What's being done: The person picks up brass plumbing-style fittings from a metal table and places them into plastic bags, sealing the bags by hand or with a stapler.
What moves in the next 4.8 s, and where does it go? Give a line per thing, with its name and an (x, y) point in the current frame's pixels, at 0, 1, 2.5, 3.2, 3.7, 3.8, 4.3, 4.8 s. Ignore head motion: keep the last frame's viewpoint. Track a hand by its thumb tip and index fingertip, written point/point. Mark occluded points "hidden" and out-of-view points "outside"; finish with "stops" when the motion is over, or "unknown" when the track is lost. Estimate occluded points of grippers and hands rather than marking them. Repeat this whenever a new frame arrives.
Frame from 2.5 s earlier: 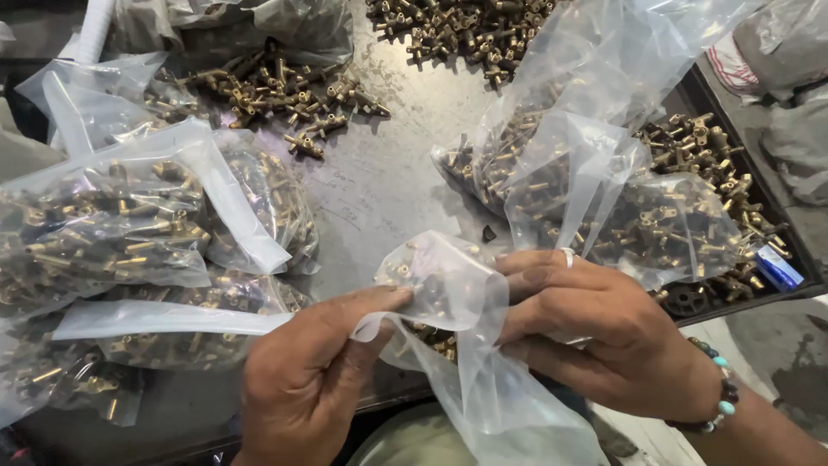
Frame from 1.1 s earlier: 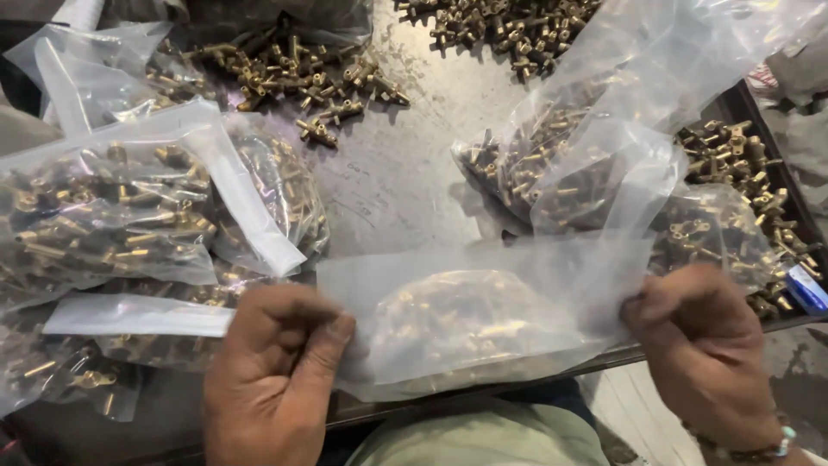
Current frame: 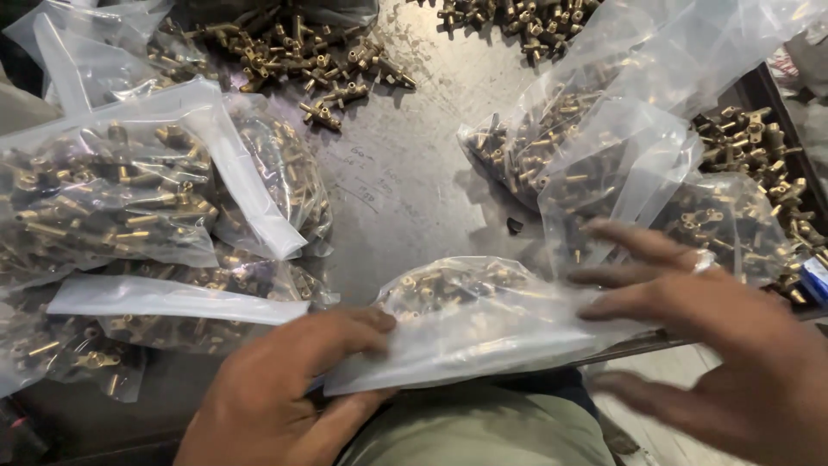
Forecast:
clear bag of brass fittings: (466, 317) (454, 314) (444, 303) (446, 304) (451, 300) stops
blue stapler: hidden hidden (292, 396) (304, 391) (306, 381) (305, 381) (338, 378) (321, 382)
left hand: (365, 390)/(369, 340) (373, 350)/(363, 302) (323, 302)/(327, 291) (326, 398)/(295, 330) (317, 397)/(300, 336) (314, 394)/(302, 332) (358, 386)/(330, 327) (360, 424)/(317, 314)
right hand: (600, 381)/(572, 309) (533, 304)/(538, 298) (476, 295)/(475, 282) (469, 303)/(451, 287) (461, 287)/(466, 279) (463, 284)/(470, 279) (466, 288)/(471, 278) (474, 296)/(472, 283)

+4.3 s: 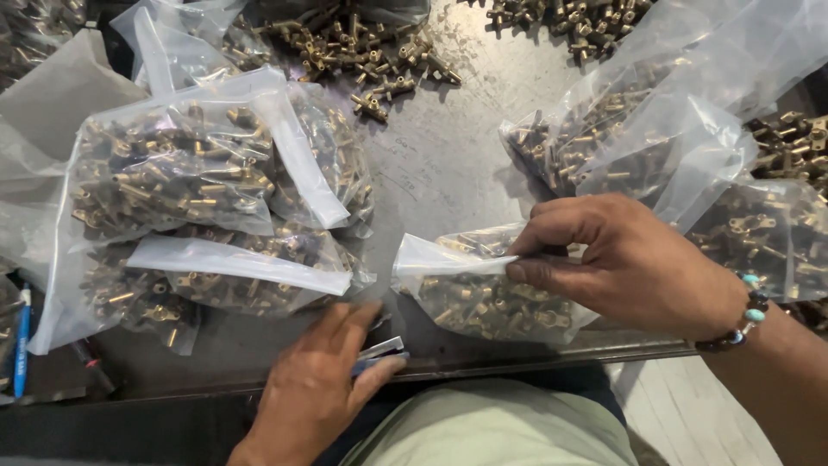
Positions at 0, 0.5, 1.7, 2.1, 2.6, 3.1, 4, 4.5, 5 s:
clear bag of brass fittings: (494, 287) (498, 288) (521, 287) (552, 287) (597, 296) (639, 286) (518, 282) (521, 179) (395, 84)
blue stapler: (375, 355) (371, 346) hidden hidden hidden hidden (418, 366) (399, 327) (396, 320)
left hand: (393, 365)/(371, 307) (402, 391)/(370, 285) (450, 292)/(446, 281) (498, 275)/(498, 273) (573, 282)/(575, 277) (612, 284)/(618, 266) (439, 385)/(401, 322) (419, 351)/(395, 292) (417, 345)/(395, 285)
right hand: (509, 277)/(513, 269) (517, 284)/(514, 273) (583, 295)/(590, 279) (617, 294)/(617, 259) (631, 289)/(639, 270) (679, 280)/(672, 253) (531, 333)/(553, 218) (501, 238)/(530, 202) (430, 124)/(441, 101)

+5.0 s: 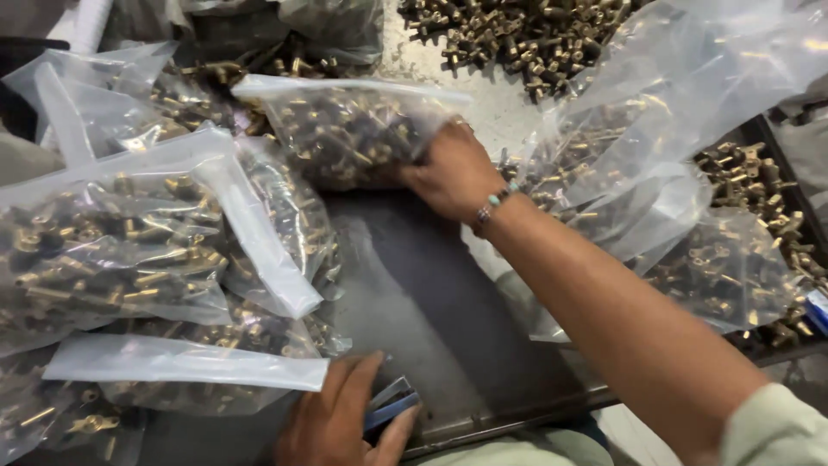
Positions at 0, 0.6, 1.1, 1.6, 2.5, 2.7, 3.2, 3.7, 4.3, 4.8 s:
blue stapler: (386, 406) (333, 430) (341, 439) stops
clear bag of brass fittings: (569, 155) (569, 155) (569, 155) (569, 155) (656, 220) (562, 276) (507, 322) (510, 351) (527, 321) (520, 328)
clear bag of brass fittings: (712, 259) (712, 259) (642, 278) (718, 256) (788, 229) (797, 225) (808, 328) stops
left hand: (406, 415)/(375, 351) (344, 443)/(320, 385) (466, 405)/(457, 347) (516, 373)/(501, 313) (726, 154)/(672, 158) (585, 223)/(555, 243) outside/(515, 396) outside/(516, 446) (445, 410)/(428, 402) (430, 425)/(451, 387)
right hand: (394, 172)/(402, 147) (659, 231)/(757, 181) (624, 181)/(644, 170) outside (659, 257)/(668, 226) (648, 249)/(665, 221) (528, 235)/(501, 159) (531, 281)/(482, 235) (708, 153)/(682, 164) (642, 311)/(631, 241)

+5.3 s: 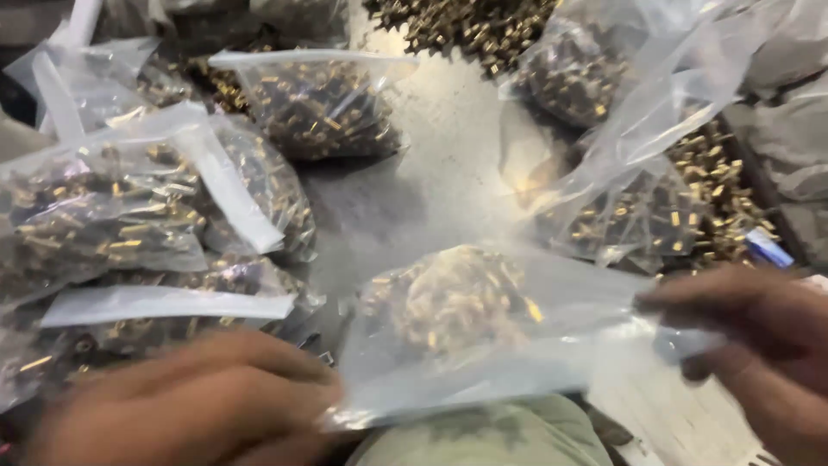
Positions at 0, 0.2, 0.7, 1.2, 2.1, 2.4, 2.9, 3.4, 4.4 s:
clear bag of brass fittings: (459, 317) (462, 313) (469, 314) (454, 302) (455, 295) (456, 306) (447, 313) (452, 328) (454, 330)
left hand: (337, 430)/(334, 411) (293, 328)/(274, 308) (343, 381)/(345, 353) (334, 320)/(339, 299) (302, 310)/(314, 299) (321, 288)/(317, 278) (349, 357)/(356, 276) (350, 369)/(336, 343) (398, 353)/(377, 301)
right hand: (694, 343)/(648, 295) (691, 209)/(658, 170) (597, 317)/(585, 243) (657, 224)/(639, 224) (658, 264)/(636, 265) (607, 245)/(602, 233) (590, 308)/(560, 250) (585, 307)/(570, 290) (505, 302)/(503, 299)

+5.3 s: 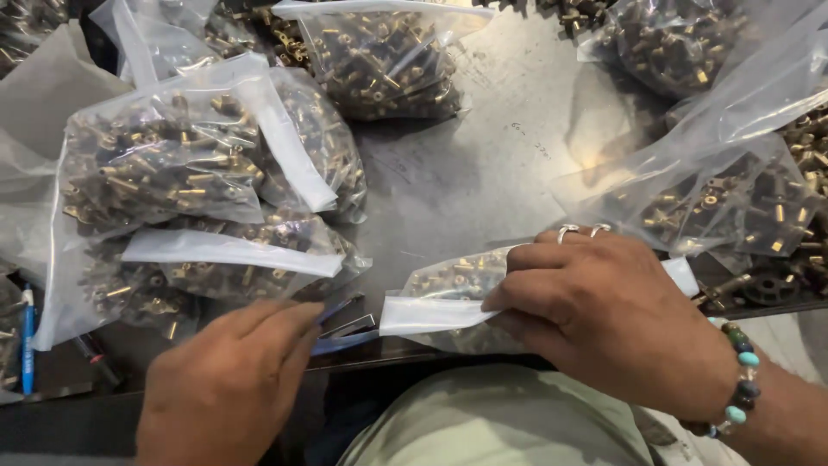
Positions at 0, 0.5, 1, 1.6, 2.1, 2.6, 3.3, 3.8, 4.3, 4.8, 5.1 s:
blue stapler: (343, 329) (348, 328) (328, 341) (438, 348) (483, 335) hidden hidden (645, 308) (490, 198) stops
clear bag of brass fittings: (466, 300) (461, 302) (460, 301) (466, 297) (524, 293) (555, 289) (592, 297) (434, 284) (525, 296) (523, 314) (518, 308)
left hand: (324, 341)/(327, 308) (365, 340)/(352, 280) (356, 350)/(342, 290) (420, 351)/(424, 309) (464, 338)/(474, 298) (517, 305)/(521, 300) (578, 297)/(587, 293) (631, 324)/(633, 281) (518, 227)/(507, 158) (483, 373)/(455, 218) (453, 354)/(430, 235)
right hand: (500, 327)/(503, 311) (497, 332)/(491, 309) (494, 331)/(491, 309) (497, 328)/(500, 312) (595, 315)/(587, 289) (615, 309)/(618, 279) (648, 299)/(652, 273) (676, 280)/(673, 261) (602, 350)/(609, 241) (556, 370)/(567, 232) (558, 361)/(554, 235)

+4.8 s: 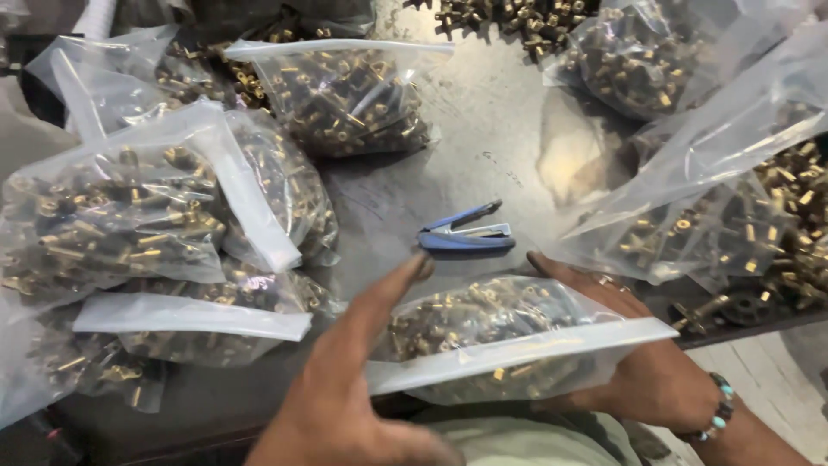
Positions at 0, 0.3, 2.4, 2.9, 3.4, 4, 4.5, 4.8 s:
clear bag of brass fittings: (505, 343) (500, 337) (255, 157) stops
clear bag of brass fittings: (686, 227) (686, 227) (737, 170) (763, 167) (770, 170) (820, 136) outside outside
clear bag of brass fittings: (644, 62) (644, 62) (644, 62) (644, 62) (683, 50) (559, 203) (531, 270) (501, 260)
left hand: (458, 435)/(421, 265) (433, 401)/(401, 278) unknown
right hand: (540, 406)/(539, 263) (542, 395)/(526, 267) (648, 245)/(677, 201) (680, 232)/(699, 219) (679, 233)/(691, 223) (708, 226)/(736, 201) (641, 229)/(656, 179) (687, 238)/(703, 239)

